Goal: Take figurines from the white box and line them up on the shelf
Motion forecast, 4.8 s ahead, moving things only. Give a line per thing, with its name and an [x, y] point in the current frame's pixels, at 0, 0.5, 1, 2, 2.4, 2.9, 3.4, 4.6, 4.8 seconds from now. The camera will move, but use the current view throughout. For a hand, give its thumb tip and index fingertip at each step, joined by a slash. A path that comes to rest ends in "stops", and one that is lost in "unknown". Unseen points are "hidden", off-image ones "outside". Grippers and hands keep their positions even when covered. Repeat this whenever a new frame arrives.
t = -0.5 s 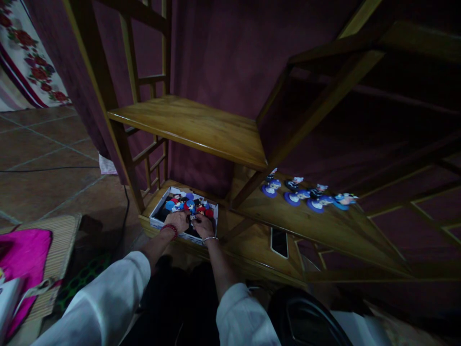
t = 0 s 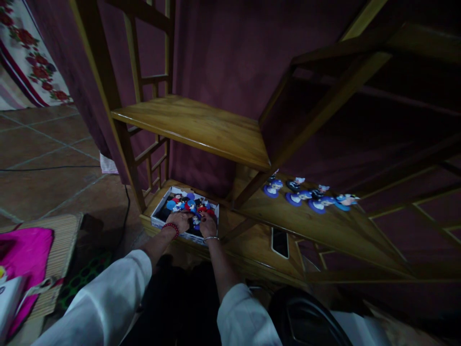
left hand: [188, 221]/[195, 216] [189, 223]/[192, 219] [187, 222]/[189, 222] [186, 223]/[188, 221] [186, 223]/[190, 221] [187, 224]/[191, 211] [186, 222]/[188, 206] [186, 219]/[182, 211] [187, 219]/[183, 209]
right hand: [204, 219]/[199, 213] [200, 222]/[196, 209] [202, 224]/[198, 219] [201, 226]/[198, 210] [200, 226]/[192, 210] [197, 227]/[190, 211] [202, 223]/[200, 214] stops

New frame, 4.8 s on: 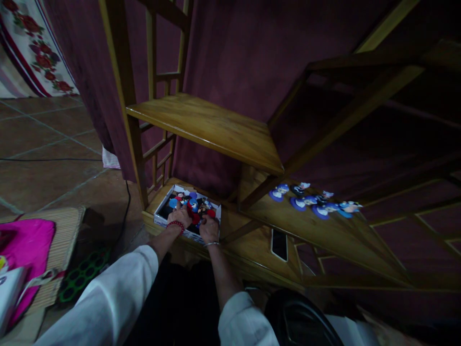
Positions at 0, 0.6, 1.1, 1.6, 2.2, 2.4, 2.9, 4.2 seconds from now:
left hand: [190, 218]/[186, 208] [187, 220]/[189, 211] [188, 219]/[193, 216] [186, 220]/[188, 221] [188, 217]/[186, 215] stops

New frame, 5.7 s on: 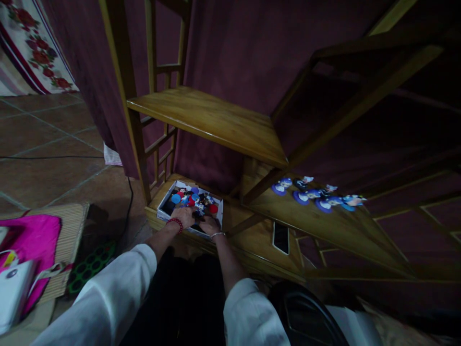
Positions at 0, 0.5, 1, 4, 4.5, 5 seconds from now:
left hand: [192, 217]/[196, 209] [191, 215]/[196, 208] [189, 214]/[197, 208] [190, 212]/[192, 209] [188, 215]/[193, 210] [186, 216]/[189, 218]
right hand: [196, 221]/[196, 223] [196, 217]/[196, 217] [204, 212]/[203, 209] [194, 217]/[194, 219] [193, 221]/[195, 222] [199, 215]/[199, 214]

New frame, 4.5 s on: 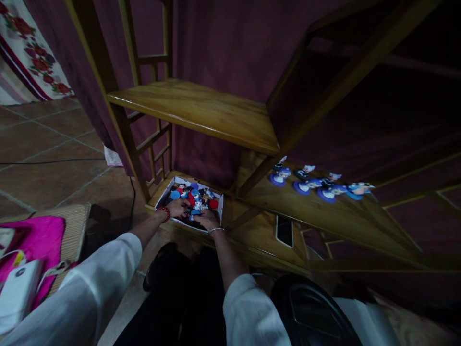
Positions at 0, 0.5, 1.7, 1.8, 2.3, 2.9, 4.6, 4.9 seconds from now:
small purple-and-white figurine with light blue base: hidden hidden hidden hidden hidden hidden [205, 220] [207, 233]
left hand: [187, 211]/[192, 206] [185, 212]/[189, 214] [181, 200]/[176, 189] [181, 200]/[176, 191] [180, 200]/[182, 195] [185, 198]/[187, 194] unknown
right hand: [193, 217]/[195, 217] [199, 211]/[199, 209] [208, 205]/[205, 202] [208, 205]/[205, 202] [203, 205]/[203, 203] [208, 204]/[207, 201] [206, 220]/[210, 215] [208, 232]/[213, 224]

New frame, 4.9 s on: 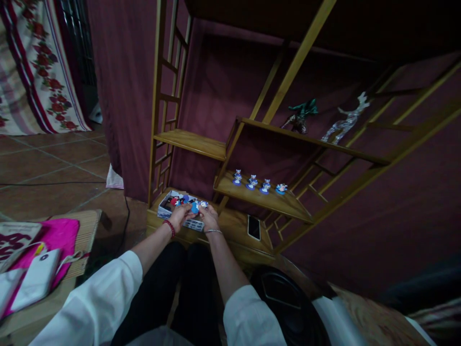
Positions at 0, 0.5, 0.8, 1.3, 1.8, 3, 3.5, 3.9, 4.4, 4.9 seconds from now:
small purple-and-white figurine with light blue base: [198, 207] [198, 207] [197, 209] [199, 211] [198, 214] [197, 224] [197, 224] [199, 225] [202, 215] [200, 209]
left hand: [193, 206]/[193, 206] [193, 208]/[193, 208] [192, 210]/[192, 210] [193, 211]/[194, 213] [194, 213]/[197, 214] [196, 217]/[200, 217] [197, 216]/[202, 218] [199, 214]/[204, 218] [199, 218]/[203, 212] [198, 212]/[202, 206]
right hand: [199, 205]/[201, 204] [198, 207]/[201, 204] [197, 209]/[200, 205] [197, 212]/[201, 206] [198, 216]/[201, 209] [198, 226]/[193, 221] [200, 226]/[196, 219] [200, 225]/[197, 220] [202, 216]/[200, 210] [202, 212]/[198, 202]

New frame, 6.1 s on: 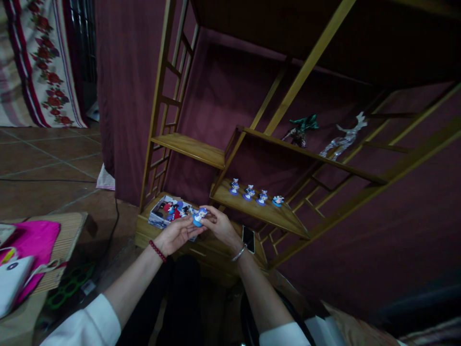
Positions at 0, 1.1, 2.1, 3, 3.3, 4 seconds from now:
small purple-and-white figurine with light blue base: [199, 217] [219, 206] [222, 205] [229, 208] [229, 210] [228, 212]
left hand: [194, 219]/[199, 217] [215, 210]/[217, 206] [219, 209]/[220, 206] [227, 213]/[228, 209] [227, 216]/[229, 212] [226, 218]/[229, 214]
right hand: [201, 221]/[200, 209] [219, 209]/[218, 202] [224, 210]/[222, 202] [228, 213]/[226, 206] stops

